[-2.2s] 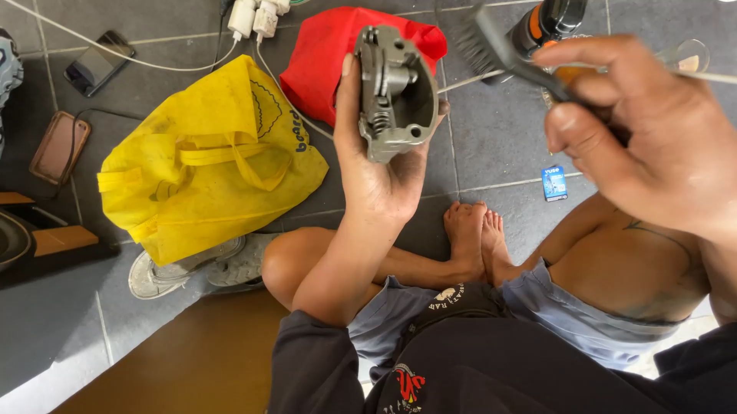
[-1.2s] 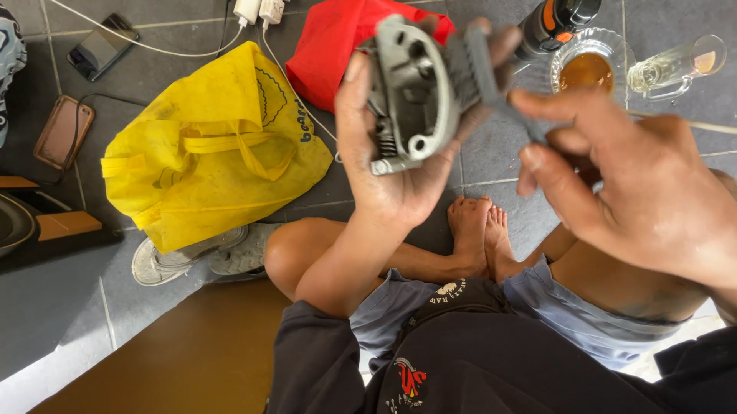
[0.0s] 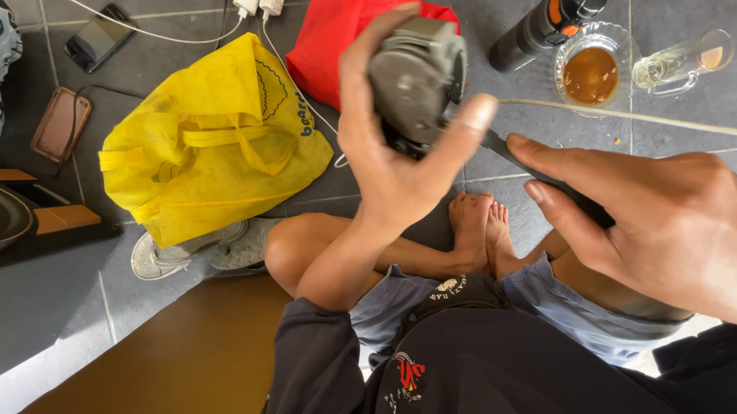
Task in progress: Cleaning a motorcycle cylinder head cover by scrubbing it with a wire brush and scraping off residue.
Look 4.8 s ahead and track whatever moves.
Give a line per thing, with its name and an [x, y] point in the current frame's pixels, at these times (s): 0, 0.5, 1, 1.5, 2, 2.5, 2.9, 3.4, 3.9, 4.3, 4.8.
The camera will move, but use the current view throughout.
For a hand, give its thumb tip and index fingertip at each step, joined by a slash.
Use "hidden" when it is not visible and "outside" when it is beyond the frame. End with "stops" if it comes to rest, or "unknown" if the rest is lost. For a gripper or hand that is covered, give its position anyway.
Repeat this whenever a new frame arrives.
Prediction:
metal cylinder head cover: [417, 83] [471, 116] [424, 91] [401, 79] [346, 86] [420, 100] [408, 90] [396, 86] [388, 82] [382, 77] [382, 75]
dark gray wire brush: [507, 149] [534, 156] [497, 147] [457, 120] [437, 145] [465, 110] [460, 133] [477, 94] [462, 140] [478, 147] [476, 128]
left hand: [487, 106]/[405, 16] [528, 138]/[499, 52] [481, 106]/[432, 17] [399, 72]/outside [293, 76]/[293, 13] [389, 73]/[385, 15] [365, 66]/[373, 9] [357, 55]/[359, 1] [346, 48]/[353, 1] [346, 42]/outside [346, 52]/outside
right hand: [535, 193]/[521, 146] [527, 168]/[516, 159] [510, 163]/[495, 141] [489, 162]/[470, 119] [476, 183]/[451, 140] [484, 157]/[475, 99] [487, 174]/[462, 124] [501, 146]/[496, 80] [490, 183]/[459, 134] [513, 180]/[464, 135] [505, 163]/[472, 109]

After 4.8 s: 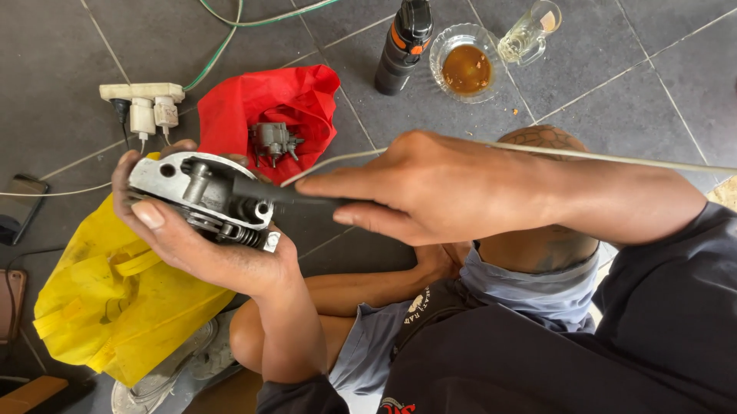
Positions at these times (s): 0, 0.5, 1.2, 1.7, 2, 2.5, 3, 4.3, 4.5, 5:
metal cylinder head cover: [204, 198] [194, 204] [173, 218] [159, 226] [146, 232] [169, 220] [168, 224] [222, 200] stops
dark gray wire brush: [305, 202] [308, 217] [302, 198] [304, 219] [288, 239] [287, 220] [288, 210] [330, 246] [328, 212] [327, 224]
left hand: [144, 208]/[137, 157] [130, 221]/[129, 164] [108, 249]/[95, 191] [120, 284]/[72, 248] [88, 286]/[71, 219] [132, 265]/[94, 226] [151, 281]/[102, 263] [156, 211]/[192, 158] [153, 216]/[173, 164] [149, 218]/[186, 173]
right hand: [342, 219]/[296, 189] [347, 234]/[305, 213] [337, 219]/[303, 183] [340, 241]/[304, 214] [339, 262]/[296, 231] [331, 239]/[299, 218] [332, 240]/[305, 207] [368, 280]/[324, 239] [364, 244]/[327, 209] [364, 256]/[326, 219]

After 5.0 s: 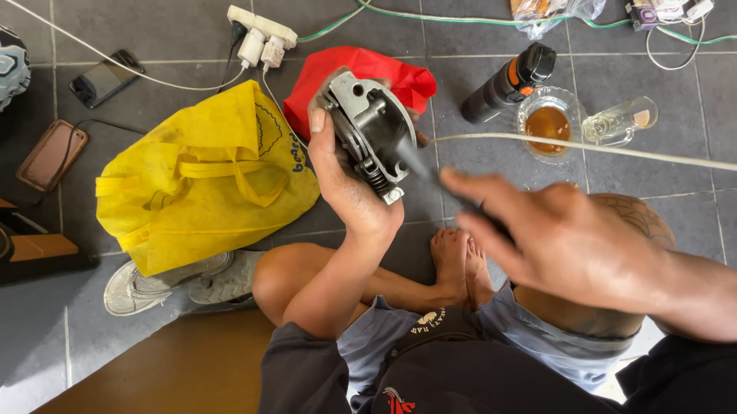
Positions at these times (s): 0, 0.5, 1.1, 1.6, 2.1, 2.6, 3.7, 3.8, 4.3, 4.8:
metal cylinder head cover: [371, 130] [370, 131] [373, 132] [406, 133] [393, 132] [384, 121] [420, 136] [411, 131] [416, 138] [387, 134]
dark gray wire brush: [449, 191] [448, 186] [448, 210] [462, 193] [454, 207] [463, 131] [476, 129] [465, 165] [467, 144] [420, 156]
left hand: [319, 116]/[355, 95] [322, 116]/[345, 80] [329, 117]/[344, 80] [420, 134]/[418, 84] [410, 144]/[406, 88] [354, 97]/[365, 63] [396, 107]/[406, 78] [390, 103]/[400, 80] [397, 109]/[405, 80] [364, 115]/[363, 71]
right hand: [469, 233]/[453, 186] [468, 225]/[453, 182] [466, 246]/[443, 200] [483, 217]/[452, 183] [468, 230]/[433, 196] [483, 176]/[471, 112] [482, 164]/[474, 113] [478, 196]/[455, 148] [477, 188]/[470, 131] [440, 206]/[435, 155]

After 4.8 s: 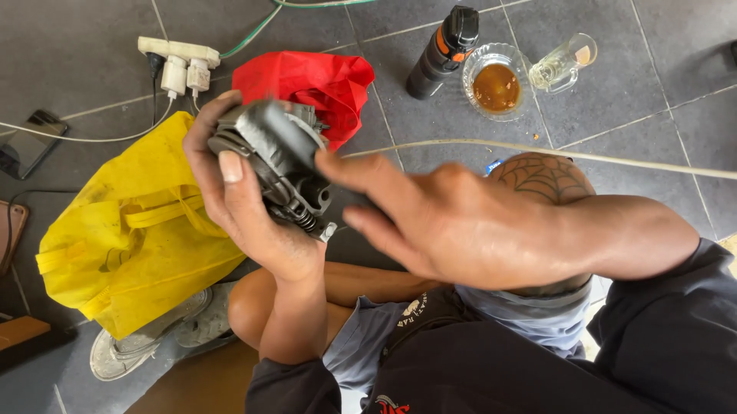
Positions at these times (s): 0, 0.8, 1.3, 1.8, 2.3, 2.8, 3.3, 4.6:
metal cylinder head cover: [274, 164] [268, 162] [257, 161] [251, 166] [243, 169] [242, 168] [251, 165] [247, 170]
dark gray wire brush: [322, 175] [317, 173] [315, 166] [314, 168] [317, 153] [302, 172] [309, 164] [317, 184]
left hand: [231, 157]/[233, 103] [221, 164]/[223, 108] [209, 163]/[208, 110] [197, 167]/[199, 110] [187, 170]/[191, 109] [189, 167]/[194, 111] [202, 166]/[202, 110] [193, 170]/[197, 112]
right hand: [360, 219]/[335, 172] [348, 225]/[323, 167] [349, 209]/[323, 163] [348, 208]/[320, 165] [347, 195]/[321, 123] [337, 214]/[309, 169] [349, 204]/[319, 159] [355, 226]/[321, 182]

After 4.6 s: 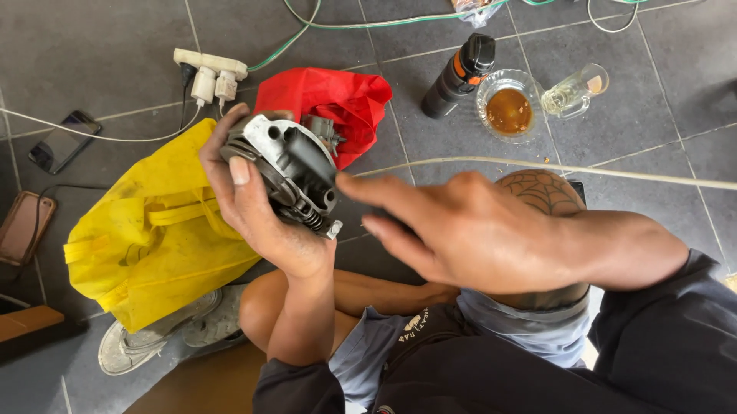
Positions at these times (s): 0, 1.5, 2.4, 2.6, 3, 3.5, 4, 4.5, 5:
dark gray wire brush: [343, 187] [335, 165] [344, 165] [331, 168] [332, 174] [334, 183] [335, 166] [340, 164] [342, 171]
left hand: [239, 166]/[242, 116] [241, 173]/[240, 121] [234, 171]/[235, 119] [237, 173]/[241, 120] [240, 172]/[243, 121] [246, 168]/[248, 123] [247, 165]/[245, 120] [254, 163]/[246, 120] [264, 162]/[255, 118]
right hand: [376, 229]/[347, 185] [366, 210]/[342, 152] [371, 195]/[344, 146] [368, 212]/[339, 158] [367, 218]/[339, 164] [373, 215]/[339, 179] [378, 196]/[342, 154] [380, 193]/[346, 153] [383, 213]/[345, 164]

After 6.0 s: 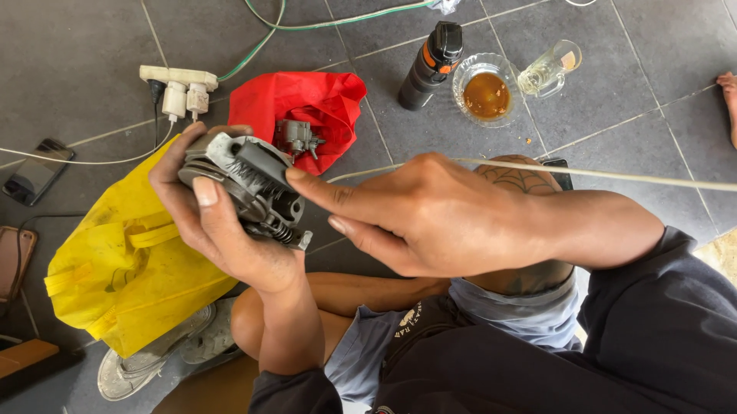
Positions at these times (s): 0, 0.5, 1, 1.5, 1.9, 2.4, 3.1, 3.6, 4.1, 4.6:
metal cylinder head cover: [242, 186] [242, 187] [246, 189] [287, 211] [288, 243] [236, 256] [240, 248] [290, 198] [284, 214] [287, 213]
dark gray wire brush: [297, 186] [297, 189] [292, 168] [317, 187] [348, 211] [304, 220] [307, 223] [348, 161] [334, 217] [335, 223]
left hand: [204, 187]/[200, 136] [201, 184]/[203, 139] [207, 194]/[204, 145] [241, 205]/[250, 166] [241, 238]/[250, 190] [172, 261]/[180, 207] [193, 250]/[198, 199] [231, 192]/[246, 146] [225, 211]/[251, 168] [223, 216]/[251, 163]
right hand: [342, 221]/[295, 180] [340, 225]/[294, 181] [336, 206]/[293, 155] [349, 227]/[307, 176] [377, 236]/[329, 194] [357, 247]/[278, 206] [357, 251]/[293, 223] [375, 182]/[321, 142] [379, 243]/[327, 210] [370, 249]/[318, 199]

